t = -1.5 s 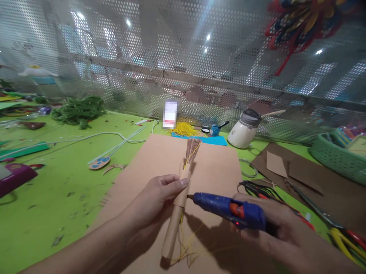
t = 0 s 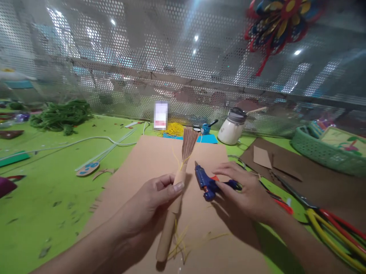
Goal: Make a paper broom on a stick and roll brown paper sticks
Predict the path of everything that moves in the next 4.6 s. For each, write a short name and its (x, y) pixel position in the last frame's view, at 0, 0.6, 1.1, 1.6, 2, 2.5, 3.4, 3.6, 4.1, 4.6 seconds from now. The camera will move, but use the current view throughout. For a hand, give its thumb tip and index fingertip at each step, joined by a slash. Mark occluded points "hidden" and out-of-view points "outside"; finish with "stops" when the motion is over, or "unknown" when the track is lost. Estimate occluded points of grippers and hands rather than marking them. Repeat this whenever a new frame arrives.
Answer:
brown paper broom: (177, 193) (205, 215) (196, 215) (193, 214) (194, 211) (196, 202) (197, 197) stops
yellow string: (179, 240) outside outside (185, 268) (186, 267) (183, 265) (181, 260) (182, 258) (183, 258) (177, 261)
left hand: (189, 187)/(191, 185) (203, 230)/(217, 229) (198, 203)/(207, 215) (198, 200)/(204, 216) (198, 197)/(205, 223) (207, 213)/(208, 203) (204, 207)/(205, 209) (203, 206)/(206, 208) (203, 205)/(208, 210) (199, 203)/(198, 214)
right hand: (219, 184)/(211, 178) (212, 227)/(199, 208) (203, 198)/(197, 199) (203, 204)/(196, 200) (200, 199)/(197, 201) (201, 193)/(198, 191) (196, 199)/(198, 197) (197, 196)/(200, 197) (200, 195)/(202, 197) (197, 195)/(198, 197)

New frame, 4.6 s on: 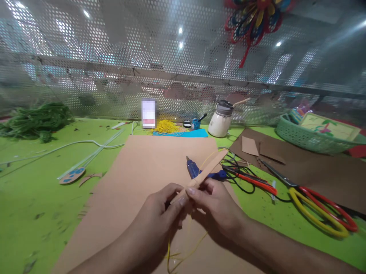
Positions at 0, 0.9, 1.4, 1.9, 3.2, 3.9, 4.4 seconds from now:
yellow string: (170, 254) (174, 248) (176, 249) (167, 244) hidden (188, 227) (173, 255)
left hand: (190, 197)/(190, 207) (194, 202)/(202, 202) (196, 204)/(201, 200) (188, 196)/(190, 205) (190, 200)/(194, 200) (193, 201)/(195, 198) (196, 199)/(200, 204)
right hand: (187, 189)/(189, 191) (196, 178)/(194, 192) (196, 178)/(195, 191) (190, 182)/(190, 194) (190, 184)/(188, 192) (186, 191)/(187, 191) (195, 176)/(193, 200)

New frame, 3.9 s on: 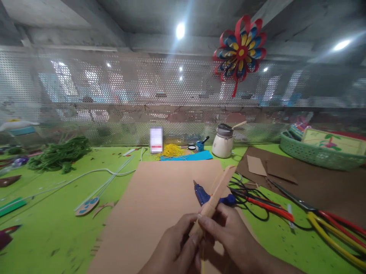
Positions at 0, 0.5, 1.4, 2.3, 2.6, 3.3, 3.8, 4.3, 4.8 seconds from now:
brown paper broom: (204, 215) (204, 218) (204, 216) (195, 221) (188, 214) (176, 194) (178, 192) (170, 187) (153, 176)
yellow string: (204, 261) outside outside outside outside outside (181, 231) (185, 237) (182, 242)
left hand: (206, 229)/(208, 226) (208, 227)/(213, 234) (209, 229)/(212, 228) (199, 221)/(206, 225) (195, 212)/(197, 206) (181, 180)/(179, 181) (184, 192)/(184, 192) (175, 186)/(173, 188) (163, 180)/(160, 179)
right hand: (198, 218)/(199, 218) (205, 202)/(206, 228) (206, 200)/(207, 227) (197, 207)/(192, 211) (195, 206)/(186, 212) (174, 228)/(172, 237) (180, 220)/(173, 234) (175, 242)/(169, 242) (186, 223)/(185, 229)

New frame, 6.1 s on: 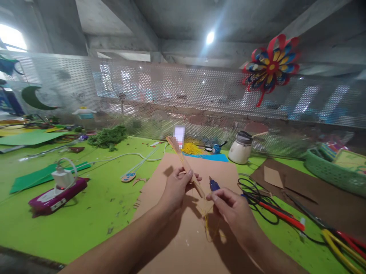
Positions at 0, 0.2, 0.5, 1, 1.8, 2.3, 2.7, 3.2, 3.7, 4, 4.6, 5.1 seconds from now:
brown paper broom: (187, 167) (190, 170) (189, 169) (190, 169) (192, 177) (193, 174) (193, 174) (195, 176) (195, 176) (205, 175) (210, 183) (211, 184)
yellow string: (206, 219) (213, 221) (206, 214) (199, 211) (200, 226) (199, 222) (200, 225) (200, 226) (201, 227) (211, 232) (216, 227) (215, 231)
left hand: (193, 171)/(191, 171) (195, 174)/(194, 174) (194, 173)/(191, 172) (194, 173)/(191, 171) (197, 174)/(197, 176) (196, 175)/(198, 178) (195, 176)/(198, 180) (197, 177)/(200, 183) (197, 177)/(202, 183) (207, 183)/(208, 189) (212, 188)/(213, 191) (213, 188)/(214, 194)
right hand: (209, 194)/(210, 203) (214, 193)/(218, 202) (205, 211)/(206, 222) (203, 221)/(200, 231) (199, 220)/(197, 229) (205, 219)/(209, 236) (210, 224)/(221, 243) (213, 246)/(226, 255) (213, 260)/(217, 267) (222, 180)/(221, 192) (239, 166)/(240, 171) (240, 161)/(244, 168)

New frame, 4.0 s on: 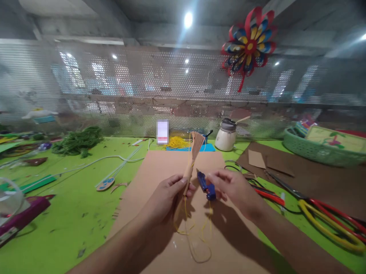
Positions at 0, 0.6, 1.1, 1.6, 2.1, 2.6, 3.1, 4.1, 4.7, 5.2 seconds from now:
brown paper broom: (189, 171) (193, 180) (194, 181) (185, 173) (174, 167) (171, 166) (175, 168) (178, 170) (183, 173) (181, 173)
yellow string: (197, 232) (201, 228) (199, 232) (198, 228) (186, 206) (185, 202) (199, 227) (194, 229) (192, 232) (196, 238)
left hand: (191, 180)/(193, 186) (196, 185)/(197, 188) (196, 185)/(198, 191) (186, 177)/(190, 178) (177, 170)/(177, 169) (177, 170)/(177, 168) (178, 171)/(178, 170) (177, 170)/(180, 167) (181, 171)/(186, 166) (180, 172)/(190, 167)
right hand: (206, 175)/(206, 186) (221, 158)/(223, 162) (222, 152)/(226, 159) (209, 171)/(207, 184) (189, 214)/(182, 210) (186, 205)/(185, 216) (206, 191)/(209, 204) (235, 219)/(242, 231) (192, 210)/(191, 222) (189, 212)/(193, 229)

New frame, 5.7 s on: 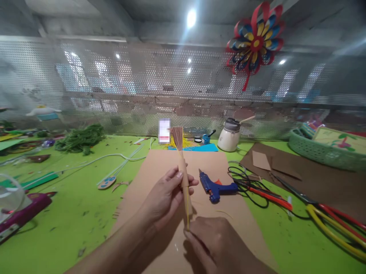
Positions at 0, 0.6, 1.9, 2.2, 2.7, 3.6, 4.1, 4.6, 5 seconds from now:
brown paper broom: (184, 172) (187, 177) (195, 169) (195, 170) (196, 169) (176, 169) (174, 170) (178, 172) (181, 173)
yellow string: (188, 219) (180, 228) (196, 237) (197, 238) (198, 232) (184, 207) (178, 213) (182, 229) (191, 239)
left hand: (186, 175)/(187, 170) (191, 179)/(190, 175) (197, 187)/(194, 178) (196, 187)/(193, 177) (199, 188)/(196, 179) (180, 174)/(178, 167) (177, 171)/(176, 169) (179, 172)/(182, 170) (181, 171)/(188, 168)
right hand: (191, 236)/(195, 252) (185, 258)/(183, 259) (194, 168)/(201, 175) (197, 169)/(200, 178) (194, 165)/(196, 173) (188, 214)/(190, 222) (179, 225)/(183, 247) (189, 220)/(196, 238) (187, 216)/(180, 200)

